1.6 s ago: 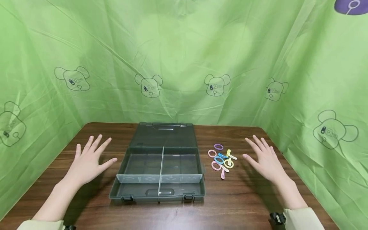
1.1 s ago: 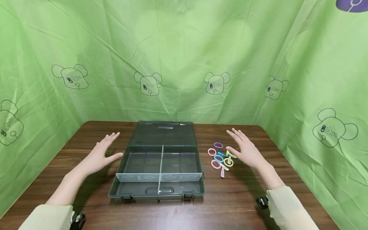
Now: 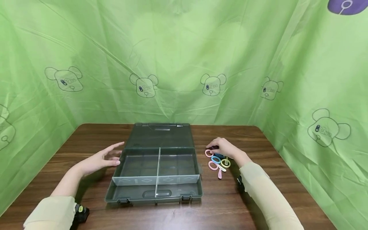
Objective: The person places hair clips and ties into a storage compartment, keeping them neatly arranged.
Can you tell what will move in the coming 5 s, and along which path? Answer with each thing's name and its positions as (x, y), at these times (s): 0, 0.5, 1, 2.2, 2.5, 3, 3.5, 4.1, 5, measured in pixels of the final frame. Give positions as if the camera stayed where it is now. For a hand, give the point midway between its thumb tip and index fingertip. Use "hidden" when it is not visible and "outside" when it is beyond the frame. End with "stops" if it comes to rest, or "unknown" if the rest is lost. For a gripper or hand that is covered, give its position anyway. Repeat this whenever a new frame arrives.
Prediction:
light pink hair tie: (209, 153) (209, 153) (209, 153) (203, 146) (196, 144) (180, 140) (162, 142) (143, 145) (133, 160)
right hand: (207, 151) (206, 152) (206, 152) (200, 143) (194, 140) (176, 137) (158, 138) (139, 142) (130, 157)

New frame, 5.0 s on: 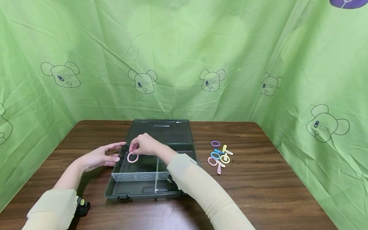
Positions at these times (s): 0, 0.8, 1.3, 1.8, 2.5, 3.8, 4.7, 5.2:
light pink hair tie: (133, 157) (132, 168) (129, 171) stops
right hand: (129, 154) (128, 165) (125, 168) (126, 168) (129, 158) (163, 155) (203, 155) (211, 156)

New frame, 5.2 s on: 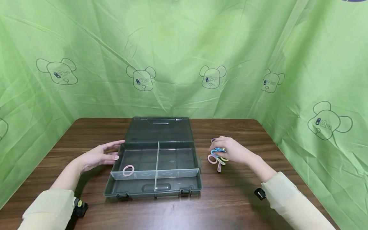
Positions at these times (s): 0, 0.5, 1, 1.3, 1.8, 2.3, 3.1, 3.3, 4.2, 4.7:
blue hair tie: (215, 154) (215, 154) (215, 154) (215, 153) (215, 154) (214, 154) (209, 153) (207, 151) (186, 143) (173, 139)
right hand: (211, 155) (213, 152) (213, 152) (212, 152) (212, 152) (211, 152) (206, 151) (204, 148) (183, 139) (169, 135)

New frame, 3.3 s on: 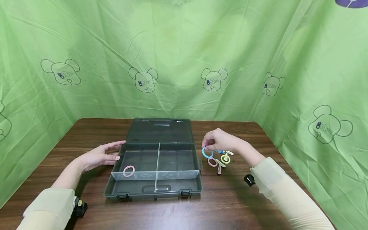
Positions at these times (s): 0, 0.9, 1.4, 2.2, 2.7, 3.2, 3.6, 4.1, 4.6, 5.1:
blue hair tie: (208, 152) (187, 144) (174, 140) (153, 144) (144, 154) (141, 163) (142, 167) (141, 171) (139, 173) (137, 174)
right hand: (204, 150) (184, 141) (170, 136) (150, 140) (141, 150) (137, 159) (137, 165) (137, 169) (134, 171) (132, 172)

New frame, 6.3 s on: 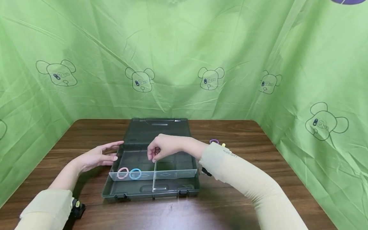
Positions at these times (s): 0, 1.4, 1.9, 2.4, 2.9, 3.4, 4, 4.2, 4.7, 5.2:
right hand: (150, 162) (199, 154) (216, 153) (224, 151) (226, 151) (225, 155) (224, 157) (223, 157) (223, 156) (220, 154)

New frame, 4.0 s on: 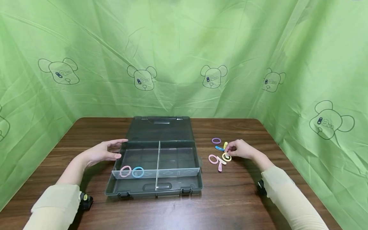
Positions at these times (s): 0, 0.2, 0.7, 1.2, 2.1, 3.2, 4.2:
pale yellow hair tie: (227, 157) (227, 157) (226, 157) (223, 155) (218, 147) (192, 136) (157, 140)
right hand: (227, 156) (226, 156) (225, 155) (223, 153) (218, 145) (191, 132) (154, 137)

